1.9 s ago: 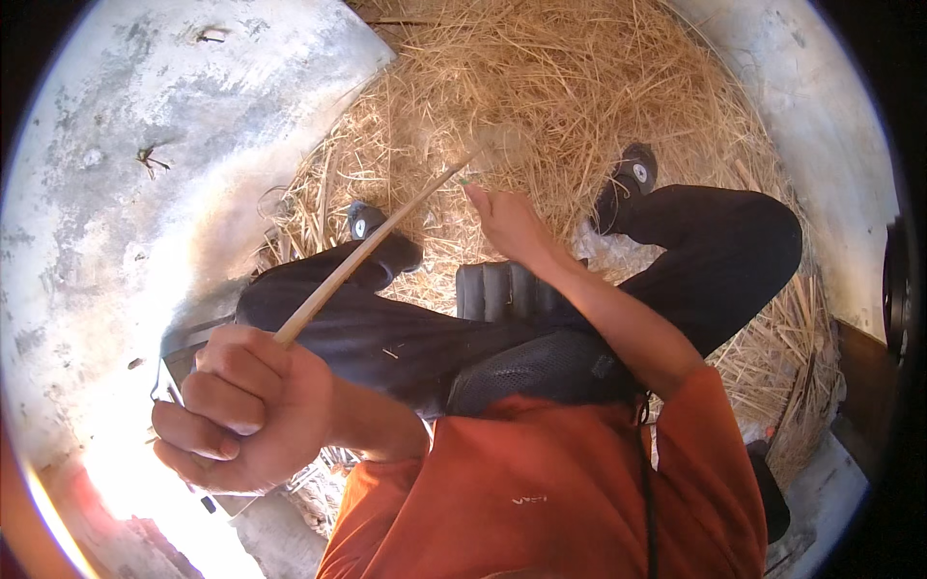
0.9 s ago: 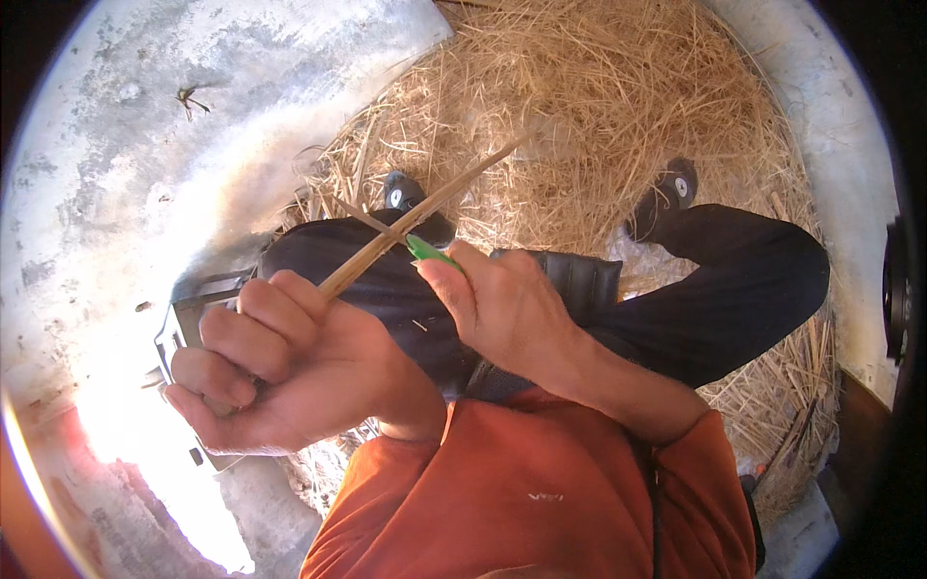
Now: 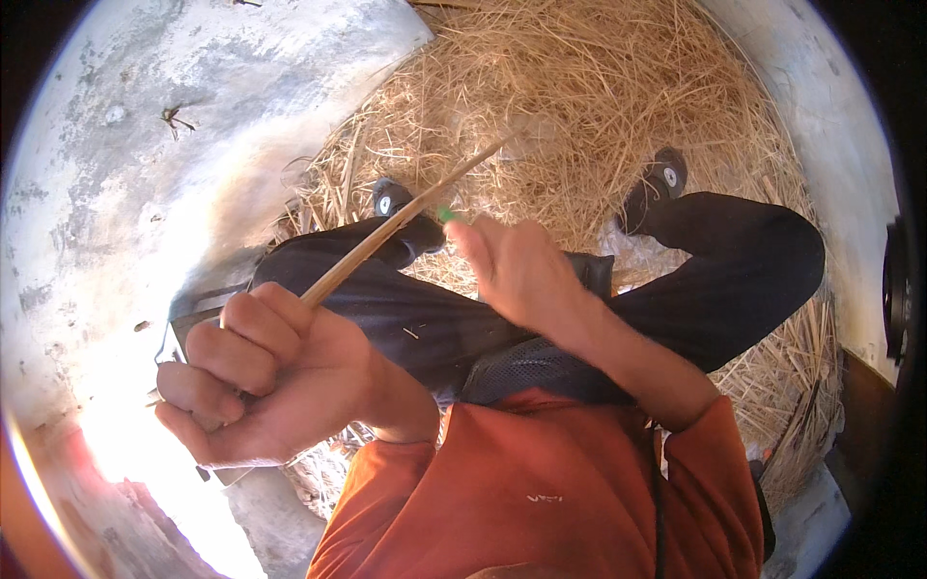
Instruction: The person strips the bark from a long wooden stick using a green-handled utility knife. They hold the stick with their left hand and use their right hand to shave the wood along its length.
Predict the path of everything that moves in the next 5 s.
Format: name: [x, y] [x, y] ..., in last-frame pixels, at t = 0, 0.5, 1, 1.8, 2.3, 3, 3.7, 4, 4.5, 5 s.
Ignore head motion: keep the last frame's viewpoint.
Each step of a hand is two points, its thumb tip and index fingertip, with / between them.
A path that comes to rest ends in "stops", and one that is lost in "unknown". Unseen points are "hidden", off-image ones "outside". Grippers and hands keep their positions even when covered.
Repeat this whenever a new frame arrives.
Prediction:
green-handled utility knife: [445, 216] [524, 165] [417, 261] [438, 253] [425, 240] [452, 228] [514, 162] [512, 145] [473, 180] [457, 242]
left hand: [161, 413]/[235, 405] [165, 409]/[237, 406] [173, 424]/[252, 413] [164, 403]/[236, 395] [172, 427]/[250, 418] [154, 405]/[228, 396] [154, 379]/[218, 381] [158, 401]/[225, 392] [160, 409]/[234, 406] [169, 411]/[246, 408]
right hand: [458, 230]/[483, 245] [526, 168]/[546, 200] [426, 286]/[460, 297] [451, 276]/[474, 291] [437, 261]/[465, 269] [473, 243]/[493, 261] [521, 159]/[535, 197] [520, 153]/[529, 182] [496, 194]/[491, 217] [465, 262]/[490, 269]

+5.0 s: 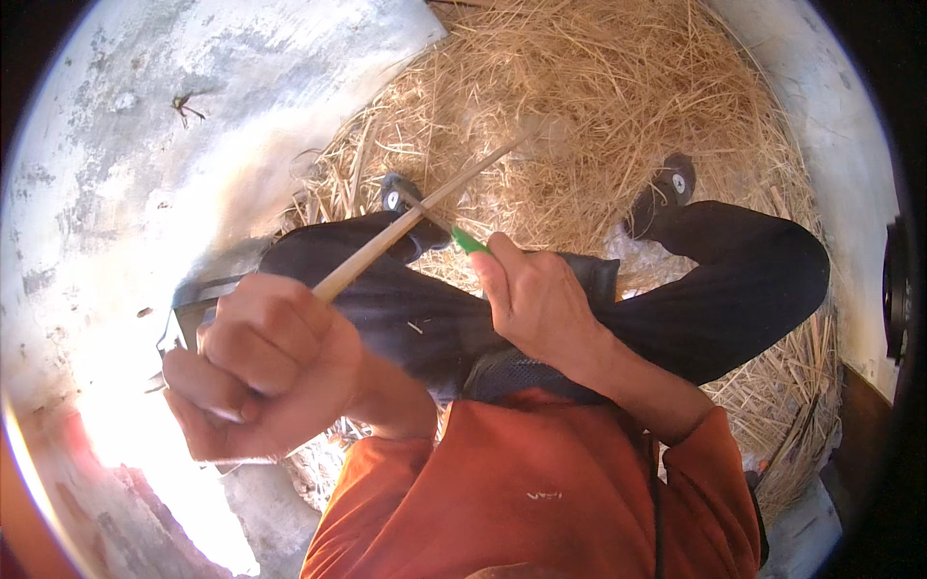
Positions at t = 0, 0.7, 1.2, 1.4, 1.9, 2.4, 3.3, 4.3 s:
long wooden stick: [408, 219] [412, 210] [419, 211] [421, 213] [410, 217] [413, 231] [426, 205] [405, 210]
green-handled utility knife: [463, 239] [479, 204] [487, 182] [518, 162] [434, 235] [500, 222] [475, 221] [495, 188]
left hand: [168, 399]/[244, 398] [168, 395]/[240, 397] [172, 402]/[241, 402] [170, 401]/[239, 402] [177, 408]/[251, 400] [200, 437]/[273, 422] [176, 402]/[248, 405] [170, 378]/[227, 382]
right hand: [470, 259]/[495, 268] [488, 224]/[505, 235] [504, 195]/[518, 221] [524, 171]/[533, 192] [455, 266]/[472, 278] [503, 241]/[520, 250] [490, 237]/[503, 255] [511, 194]/[526, 218]

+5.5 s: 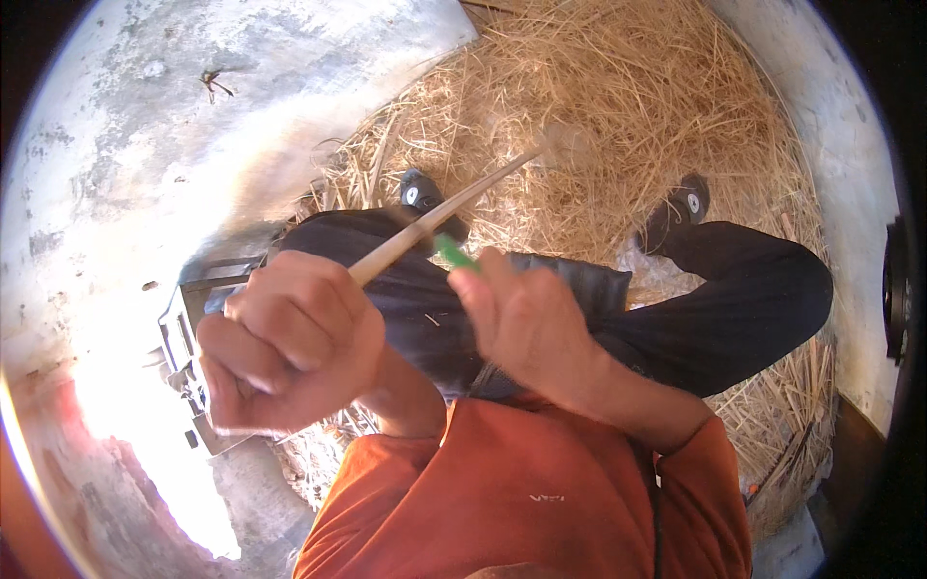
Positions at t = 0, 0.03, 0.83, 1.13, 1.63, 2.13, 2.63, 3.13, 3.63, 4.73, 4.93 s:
long wooden stick: [437, 216] [435, 210] [444, 193] [433, 225] [431, 229] [429, 224] [447, 214] [457, 204] [433, 201] [418, 209] [417, 210]
green-handled utility knife: [450, 252] [474, 233] [453, 275] [441, 285] [504, 231] [518, 214] [517, 200] [555, 188] [439, 233] [462, 212] [490, 206]
left hand: [204, 371]/[277, 374] [207, 381]/[281, 382] [183, 356]/[266, 358] [201, 378]/[282, 371] [219, 377]/[291, 376] [207, 359]/[273, 361] [203, 359]/[270, 366] [203, 324]/[277, 348] [188, 373]/[261, 359] [173, 357]/[245, 334] [172, 354]/[241, 339]
right hand: [466, 276]/[494, 284] [481, 267]/[506, 278] [469, 301]/[487, 305] [446, 320]/[480, 312] [514, 262]/[530, 270] [523, 233]/[538, 249] [521, 217]/[533, 231] [555, 197]/[565, 221] [451, 254]/[480, 269] [475, 227]/[495, 245] [503, 218]/[517, 229]

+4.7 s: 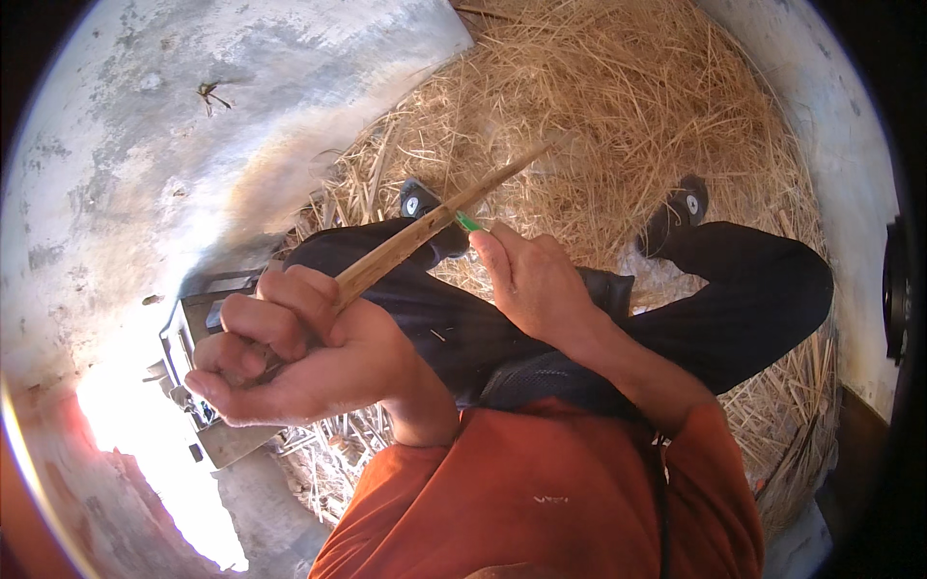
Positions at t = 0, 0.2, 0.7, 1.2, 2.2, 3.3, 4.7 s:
long wooden stick: [430, 224] [427, 225] [421, 217] [429, 197] [429, 203] [456, 202] [406, 235]
green-handled utility knife: [468, 223] [494, 215] [553, 166] [512, 164] [527, 146] [500, 204] [438, 256]
left hand: [185, 381]/[258, 355] [183, 377]/[253, 360] [167, 349]/[235, 337] [161, 318]/[225, 330] [177, 325]/[235, 349] [186, 383]/[273, 375] [184, 359]/[259, 346]
right hand: [482, 238]/[500, 254] [508, 227]/[522, 238] [560, 180]/[567, 194] [525, 174]/[536, 187] [538, 157]/[539, 181] [510, 219]/[522, 241] [451, 282]/[476, 295]

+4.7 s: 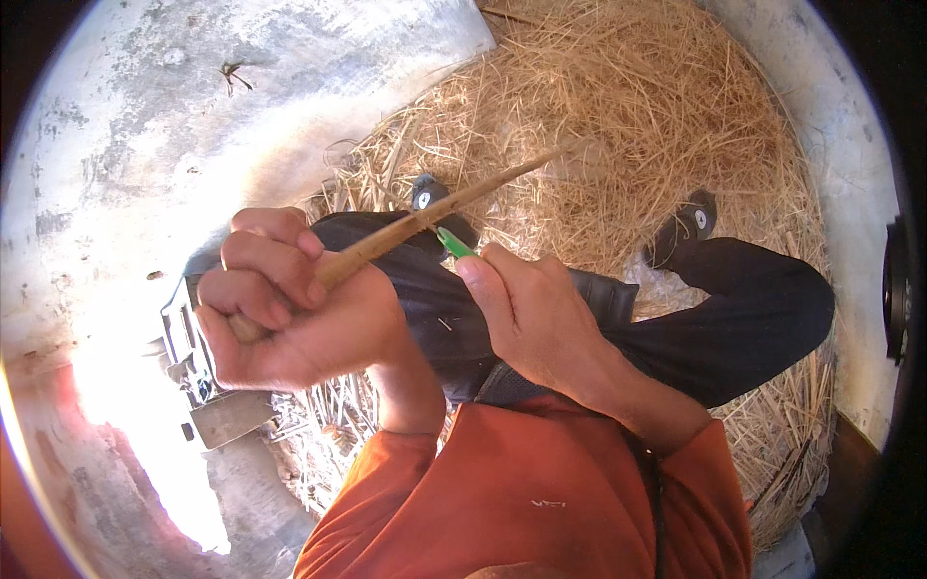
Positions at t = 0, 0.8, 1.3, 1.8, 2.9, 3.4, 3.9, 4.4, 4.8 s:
long wooden stick: [429, 216] [448, 267] [435, 237] [480, 216] [449, 203] [461, 196] [456, 194] [472, 201] [471, 201]
green-handled utility knife: [453, 245] [569, 228] [520, 235] [491, 257] [535, 183] [593, 194] [508, 195] [488, 235] [498, 227]
left hand: [195, 319]/[273, 313] [244, 377]/[298, 348] [242, 361]/[293, 340] [254, 375]/[320, 370] [190, 326]/[269, 319] [188, 324]/[273, 309] [198, 356]/[267, 283] [207, 367]/[273, 291] [208, 343]/[279, 289]
right hand: [465, 270]/[488, 287] [575, 237]/[585, 254] [524, 264]/[538, 276] [496, 283]/[518, 289] [540, 195]/[554, 217] [583, 195]/[596, 206] [511, 218]/[519, 204] [500, 255]/[513, 251] [501, 247]/[517, 250]

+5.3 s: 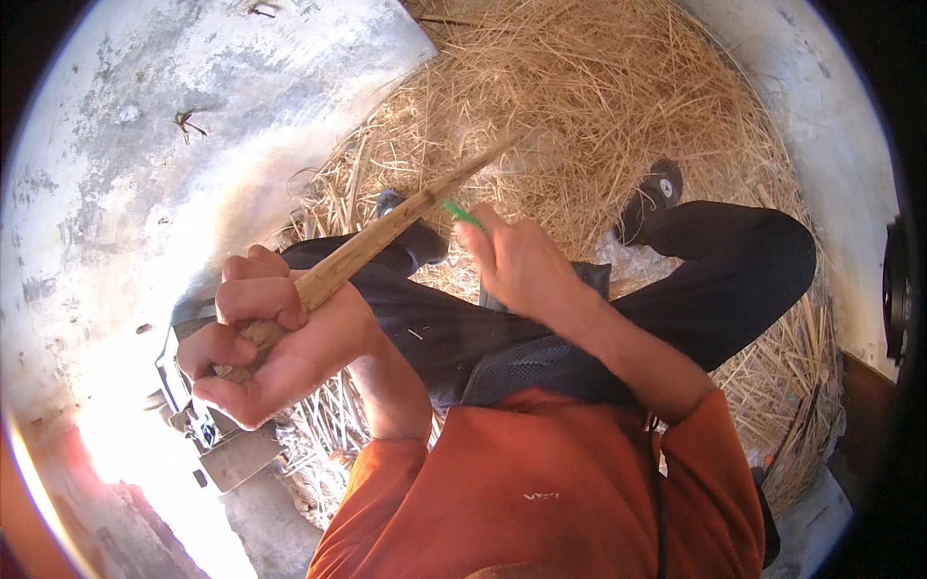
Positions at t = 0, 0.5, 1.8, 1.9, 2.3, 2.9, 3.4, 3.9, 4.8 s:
long wooden stick: [398, 219] [410, 215] [406, 213] [410, 219] [417, 224] [408, 236] [398, 219] [405, 225] [398, 210]
green-handled utility knife: [459, 213] [521, 188] [484, 189] [524, 175] [463, 209] [515, 195] [484, 215] [466, 242] [497, 177]
left hand: [189, 380]/[241, 334] [197, 372]/[250, 337] [197, 376]/[259, 352] [201, 382]/[265, 357] [238, 419]/[310, 395] [244, 415]/[313, 391] [216, 390]/[289, 374] [231, 397]/[301, 374] [194, 358]/[255, 350]
right hand: [470, 225]/[487, 224] [510, 203]/[527, 205] [505, 190]/[512, 206] [520, 192]/[528, 207] [482, 218]/[498, 243] [520, 214]/[527, 222] [478, 252]/[489, 252] [474, 259]/[486, 266] [506, 191]/[512, 202]

